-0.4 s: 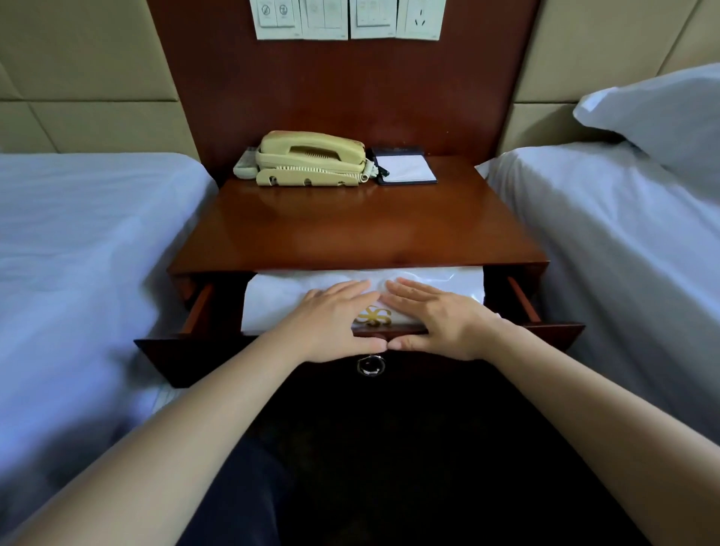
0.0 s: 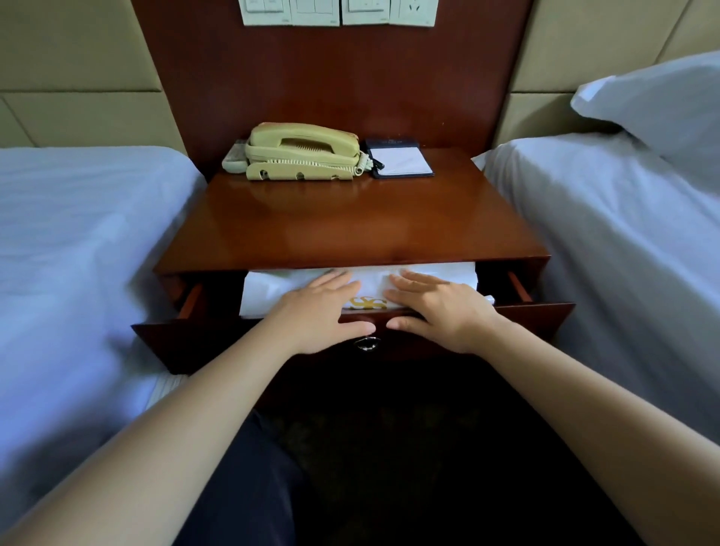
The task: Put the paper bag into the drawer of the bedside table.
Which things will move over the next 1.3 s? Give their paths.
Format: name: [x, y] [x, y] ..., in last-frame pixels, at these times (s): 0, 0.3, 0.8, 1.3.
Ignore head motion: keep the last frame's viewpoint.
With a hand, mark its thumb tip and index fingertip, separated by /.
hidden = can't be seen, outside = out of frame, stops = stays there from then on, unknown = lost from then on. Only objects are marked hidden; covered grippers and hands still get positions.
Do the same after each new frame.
dark wooden drawer with ring pull: [362, 331] [361, 318] [360, 309] [358, 292]
left hand: [374, 324]/[364, 276] [366, 312]/[358, 280] [339, 309]/[327, 277] [347, 271]/[336, 230]
right hand: [387, 320]/[380, 286] [386, 305]/[381, 280] [398, 292]/[405, 265] [391, 272]/[396, 234]

